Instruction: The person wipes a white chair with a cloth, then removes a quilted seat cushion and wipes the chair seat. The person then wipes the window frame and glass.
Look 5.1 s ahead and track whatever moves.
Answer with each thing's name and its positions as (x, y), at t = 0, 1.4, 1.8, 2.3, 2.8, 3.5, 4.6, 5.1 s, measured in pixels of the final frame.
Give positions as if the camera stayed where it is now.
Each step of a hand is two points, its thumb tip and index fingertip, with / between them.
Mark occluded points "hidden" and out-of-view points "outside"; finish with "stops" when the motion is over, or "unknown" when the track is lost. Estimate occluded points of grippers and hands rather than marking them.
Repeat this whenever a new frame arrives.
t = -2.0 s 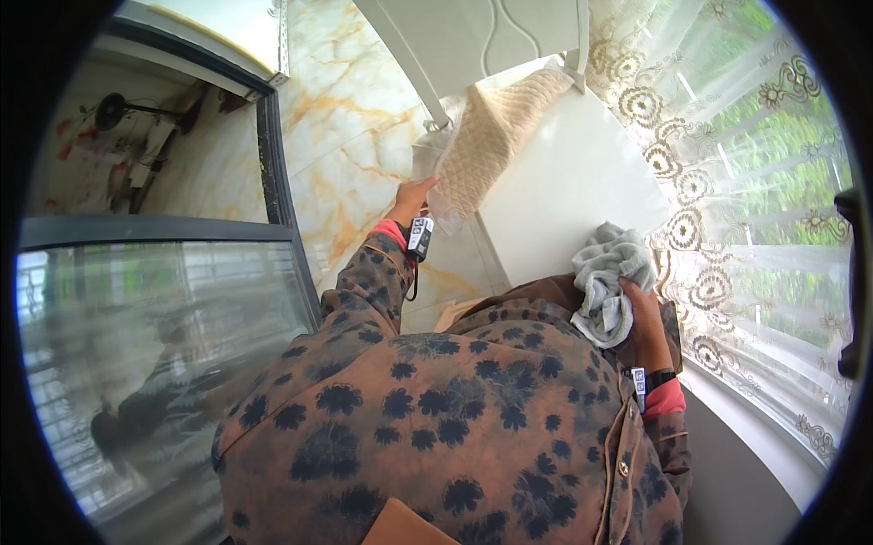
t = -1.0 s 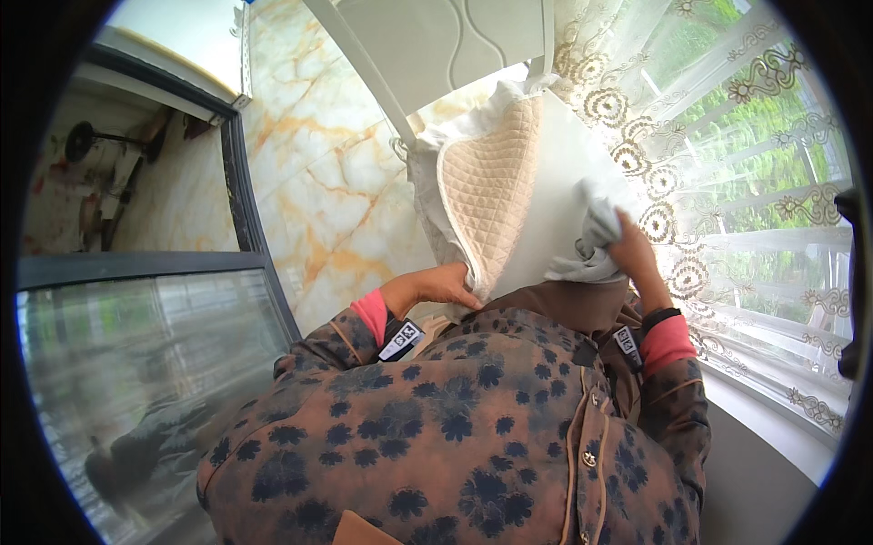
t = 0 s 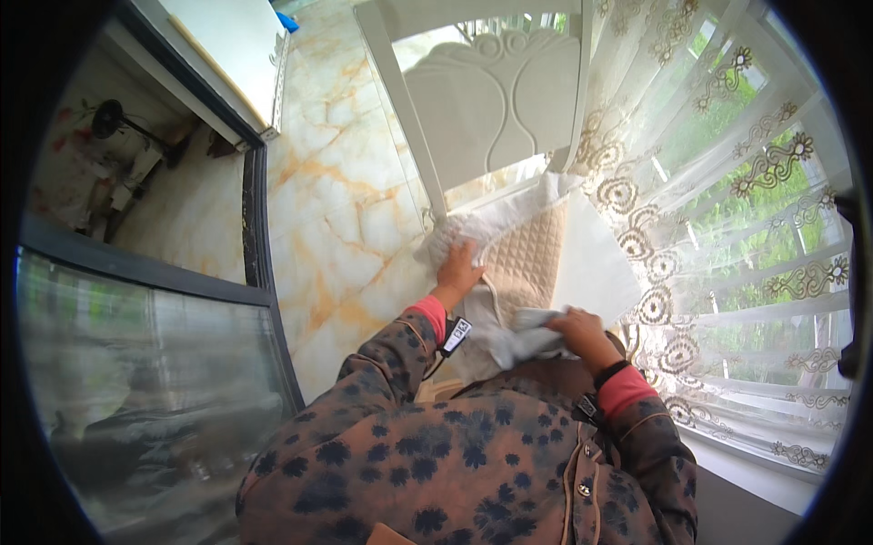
grey cloth: (529, 337) (682, 338) (637, 391) (640, 385) (644, 389) (634, 383) (602, 370) (609, 366)
white wooden chair: (525, 157) (548, 230) (548, 224) (543, 195) (580, 224) stops
beige quilted seat cushion: (516, 266) (485, 248) (518, 201) stops
peach plastic stool: (439, 391) (439, 391) (439, 391) (439, 391) (439, 391) (532, 405) (493, 373) (503, 371)
left hand: (482, 263)/(472, 249) (489, 342)/(471, 313) (500, 323)/(496, 326) (493, 274)/(485, 281) (520, 304)/(514, 291) (472, 405)/(476, 395) (429, 377)/(428, 384) (516, 306)/(517, 291)
right hand: (562, 338)/(547, 320) (674, 370)/(686, 349) (635, 427)/(649, 407) (637, 413)/(650, 395) (641, 412)/(656, 397) (637, 408)/(651, 390) (603, 402)/(615, 382) (613, 387)/(627, 371)

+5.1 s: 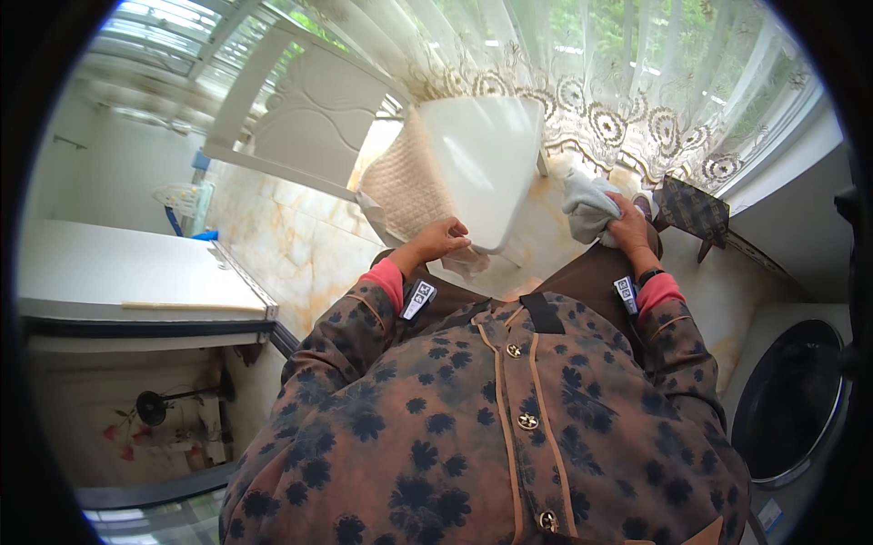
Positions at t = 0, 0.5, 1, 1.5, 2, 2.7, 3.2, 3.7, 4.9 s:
grey cloth: (589, 204) (561, 208) (559, 57) (450, 101) (562, 195) (326, 142) (303, 124) (294, 148) (316, 23)
white wooden chair: (436, 143) (436, 143) (436, 143) (436, 143) (436, 143) (276, 121) (328, 132) (301, 94) (268, 140)
left hand: (468, 244)/(463, 235) (470, 208)/(464, 193) (479, 200)/(463, 176) (475, 208)/(464, 181) (479, 201)/(466, 178) (261, 160)/(237, 162) (286, 153)/(271, 159) (281, 155)/(268, 160) (281, 186)/(264, 184)
right hand: (612, 215)/(607, 191) (569, 219)/(565, 209) (555, 87)/(550, 73) (472, 108)/(466, 105) (556, 222)/(560, 217) (325, 121)/(328, 116) (313, 98)/(299, 99) (305, 143)/(290, 138) (351, 42)/(335, 15)

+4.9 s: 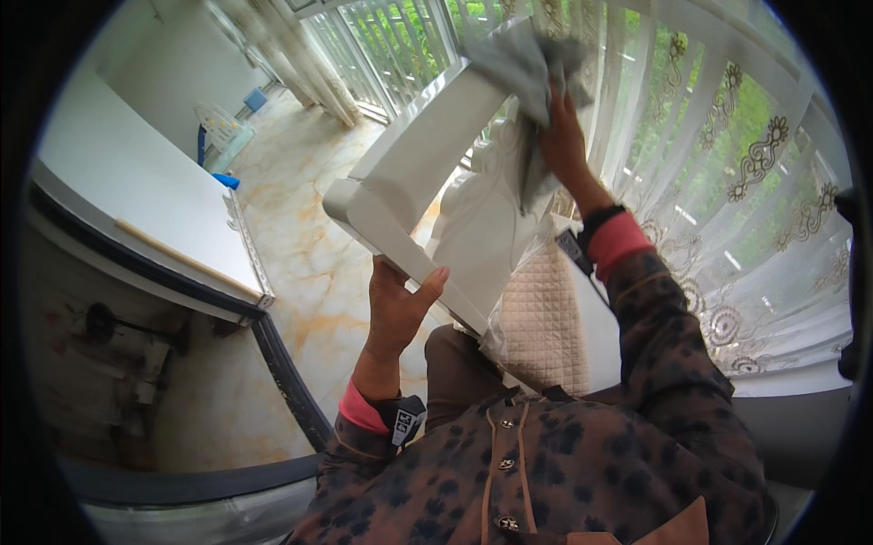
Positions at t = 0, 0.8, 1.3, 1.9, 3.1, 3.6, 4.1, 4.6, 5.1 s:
grey cloth: (528, 75) (533, 341) (672, 299) (576, 432) (511, 312) (484, 311) (512, 309) (585, 229) (748, 63)
white wooden chair: (471, 218) (553, 259) (674, 254) (585, 275) (639, 295) (644, 292) (649, 288) (619, 273) (599, 279)
left hand: (442, 272)/(417, 252) (522, 330)/(492, 254) (637, 416)/(623, 316) (576, 446)/(587, 346) (492, 323)/(488, 302) (477, 323)/(482, 305) (481, 316)/(483, 294) (570, 266)/(578, 241) (720, 148)/(718, 77)
right hand: (550, 122)/(555, 83) (561, 359)/(543, 357) (624, 327)/(636, 306) (580, 450)/(599, 413) (798, 419)/(803, 397) unknown

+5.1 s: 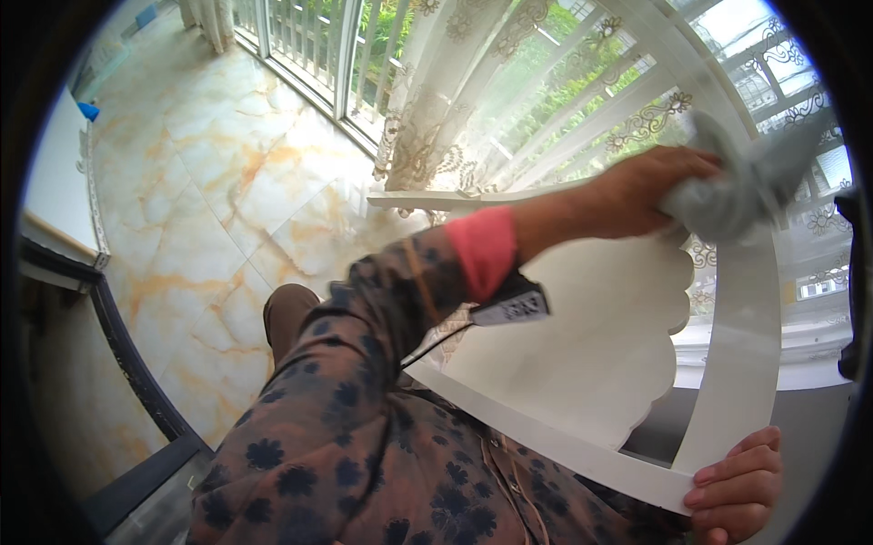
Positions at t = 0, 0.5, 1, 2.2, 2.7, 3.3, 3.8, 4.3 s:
grey cloth: (737, 184) (379, 263) (397, 211) (535, 246) (572, 342) (635, 393) (724, 462) (655, 476)
white wooden chair: (587, 341) (572, 326) (568, 322) (609, 372) (584, 299) (643, 320) (559, 453) (619, 516)
left hand: (669, 218)/(706, 178) (370, 265)/(371, 257) (397, 239)/(395, 227) (493, 293)/(510, 257) (468, 374)/(499, 334) (520, 428)/(552, 419) (630, 467)/(674, 492) outside/(682, 418)
right hand: (707, 538)/(714, 513) (713, 517)/(709, 492) (720, 507)/(715, 495) (713, 488)/(704, 451) (729, 463)/(744, 416) (720, 446)/(736, 390) (642, 401)/(690, 326) (610, 489)/(709, 427)

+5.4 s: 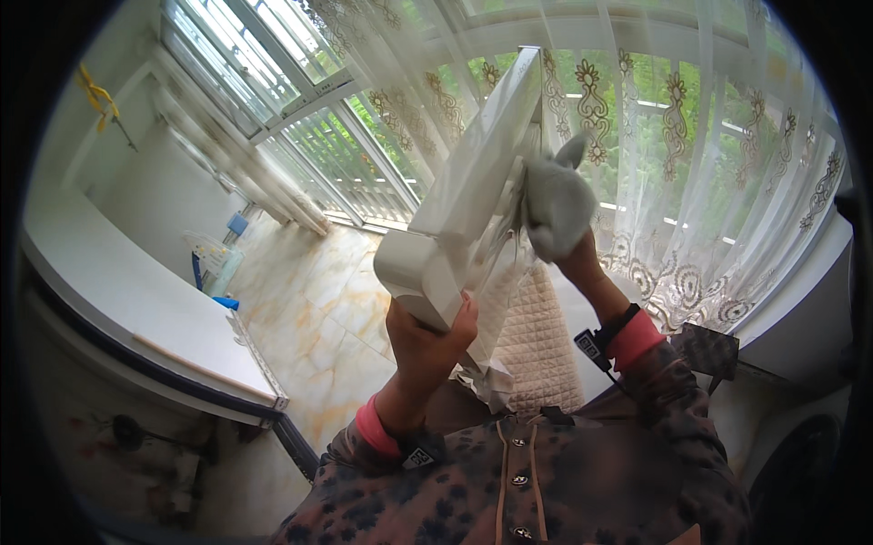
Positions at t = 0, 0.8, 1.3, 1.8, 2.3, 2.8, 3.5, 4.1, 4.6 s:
grey cloth: (557, 202) (523, 190) (540, 143) (547, 177) (539, 290) (546, 266) (573, 260) (610, 313) (537, 365)
white wooden chair: (477, 218) (471, 257) (513, 249) (492, 269) (489, 248) (484, 243) (478, 234) (472, 269) (481, 253)
left hand: (464, 304)/(458, 310) (396, 326)/(419, 284) (396, 313)/(424, 299) (444, 302)/(428, 305) (425, 299)/(412, 306) (421, 299)/(401, 303) (422, 312)/(394, 305) (421, 296)/(409, 293) (481, 321)/(457, 262)
right hand: (537, 240)/(543, 208) (515, 232)/(501, 216) (550, 154)/(542, 137) (582, 200)/(579, 155) (552, 270)/(550, 267) (551, 263)/(549, 257) (578, 248)/(578, 248) (623, 308)/(615, 297) (566, 360)/(550, 341)

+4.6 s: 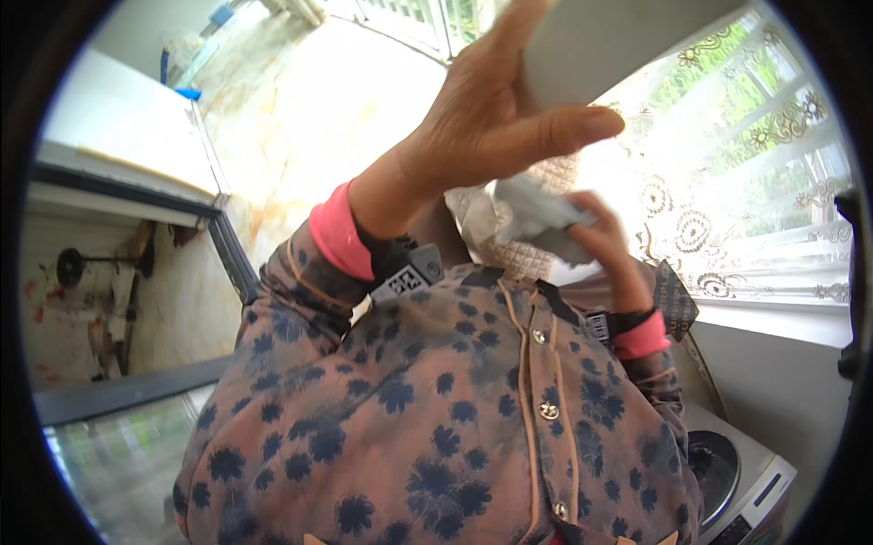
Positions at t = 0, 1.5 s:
grey cloth: (542, 218) (518, 210)
white wooden chair: (614, 48) (524, 97)
left hand: (602, 128)/(582, 37) (504, 216)/(507, 199)

